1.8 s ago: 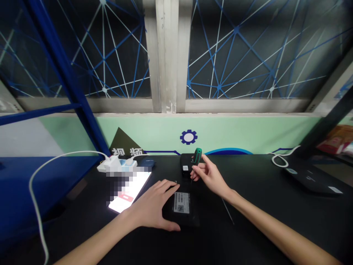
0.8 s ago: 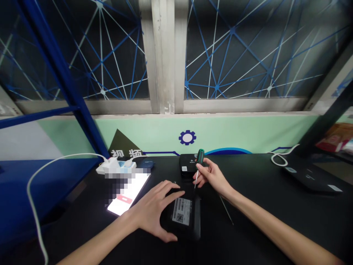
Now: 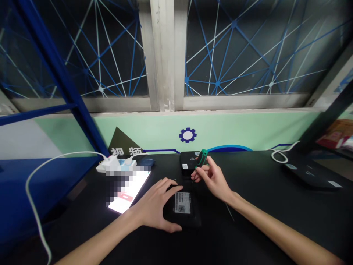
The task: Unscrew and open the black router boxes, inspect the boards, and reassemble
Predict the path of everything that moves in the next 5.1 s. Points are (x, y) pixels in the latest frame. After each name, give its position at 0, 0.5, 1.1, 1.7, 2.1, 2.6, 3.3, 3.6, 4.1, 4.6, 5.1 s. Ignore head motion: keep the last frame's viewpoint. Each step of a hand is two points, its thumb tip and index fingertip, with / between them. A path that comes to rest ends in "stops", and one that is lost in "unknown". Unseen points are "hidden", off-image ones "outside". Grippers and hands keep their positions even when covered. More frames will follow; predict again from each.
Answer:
dark green-handled screwdriver: (200, 163) (198, 163) (194, 162) (195, 166) (195, 165) (198, 163) (207, 189) (206, 190) (205, 192) (206, 194) (207, 196)
black router cover with label: (184, 205) (185, 204) (185, 204) (184, 212) (184, 212) (184, 208) (184, 205) stops
black router base shell: (185, 216) (186, 215) (186, 215) (186, 224) (186, 223) (186, 220) (185, 213) stops
left hand: (180, 233)/(184, 188) (184, 226)/(184, 185) (181, 233)/(182, 184) (176, 244)/(185, 189) (176, 245)/(185, 189) (178, 241)/(183, 188) (172, 232)/(178, 187) (173, 232)/(177, 188) (172, 229)/(176, 185) (169, 230)/(173, 185) (169, 231)/(174, 187)
right hand: (197, 168)/(199, 164) (194, 168)/(198, 166) (192, 164)/(192, 160) (192, 164)/(194, 166) (193, 166)/(195, 166) (195, 165)/(198, 163) (207, 189)/(197, 175) (206, 193)/(200, 182) (200, 185)/(198, 173) (197, 227)/(183, 190) (198, 227)/(187, 193)

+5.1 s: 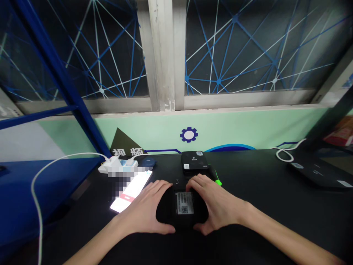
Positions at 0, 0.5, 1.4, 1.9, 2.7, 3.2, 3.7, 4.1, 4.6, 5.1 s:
black router cover with label: (185, 204) (190, 186) (189, 165) stops
black router base shell: (185, 217) (185, 217) (185, 217) (185, 217) (185, 217) (185, 217) (181, 211) (182, 209) (185, 208) (185, 208)
green circuit board: hidden (184, 209) (184, 209) (184, 209) (184, 206) (183, 206) (183, 208) (184, 207) (195, 192) (206, 179)
right hand: (200, 229)/(189, 194) (204, 205)/(199, 180) (190, 175)/(201, 165) (190, 175)/(202, 165) (198, 201)/(196, 204) (196, 197)/(192, 201) (195, 197)/(194, 202) (201, 201)/(199, 204) (200, 189)/(214, 193) (207, 181)/(221, 186)

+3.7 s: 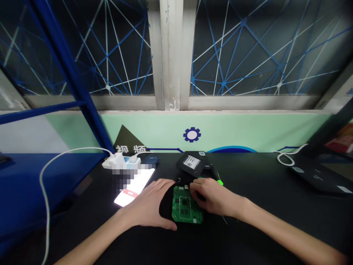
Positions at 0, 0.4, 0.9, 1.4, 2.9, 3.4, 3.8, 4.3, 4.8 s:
green circuit board: (187, 205) (188, 203) (201, 189) (212, 177) (188, 201) stops
right hand: (198, 195)/(197, 200) (203, 199)/(202, 202) (204, 187)/(217, 191) (212, 180)/(225, 185) (201, 198)/(208, 201) (201, 198)/(206, 201) (202, 199)/(205, 203) (202, 184)/(199, 176) (188, 173)/(191, 153)

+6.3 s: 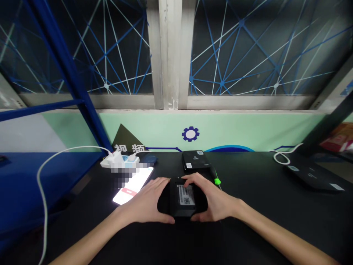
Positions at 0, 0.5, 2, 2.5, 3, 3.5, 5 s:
left hand: (173, 224)/(176, 185) (172, 224)/(175, 181) (175, 220)/(175, 179) (174, 221)/(175, 179) (174, 217)/(174, 179) (176, 212)/(176, 179) (173, 212)/(175, 180)
right hand: (197, 222)/(187, 188) (195, 222)/(186, 190) (195, 222)/(184, 186) (195, 221)/(185, 187) (193, 222)/(184, 181) (192, 225)/(183, 183) (205, 177)/(200, 175)

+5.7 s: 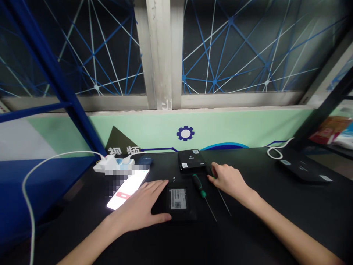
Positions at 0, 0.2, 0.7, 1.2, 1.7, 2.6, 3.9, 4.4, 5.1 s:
lime green and black screwdriver: (215, 182) (216, 182) (215, 173) (215, 162) (199, 172) (199, 173) (201, 170) (200, 171) (198, 170)
small silver screw: (174, 179) (174, 179) (174, 179) (174, 179) (174, 179) (180, 177) (174, 179) (171, 185) (169, 183)
right hand: (212, 175)/(216, 175) (214, 176)/(214, 174) (212, 167)/(222, 168) (219, 159)/(220, 146) (202, 170)/(204, 167) (201, 172)/(203, 169) (205, 167)/(206, 164) (204, 166)/(204, 164) (202, 166)/(202, 164)

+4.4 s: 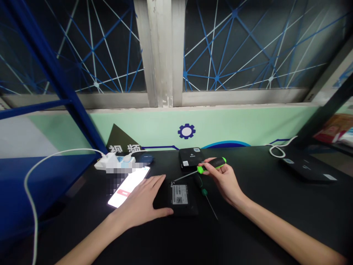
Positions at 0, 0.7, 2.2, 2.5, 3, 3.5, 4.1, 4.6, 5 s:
lime green and black screwdriver: (201, 169) (199, 168) (200, 169) (202, 169) (209, 164) stops
small silver screw: (172, 183) (170, 181) (172, 183) (175, 183) (183, 180) (187, 184) stops
right hand: (206, 164)/(205, 162) (203, 164)/(203, 162) (204, 164)/(203, 162) (206, 162)/(205, 161) (212, 157)/(212, 156) (214, 155)/(214, 155) (213, 155)/(213, 156) (211, 156)/(211, 157) (213, 154)/(214, 156)

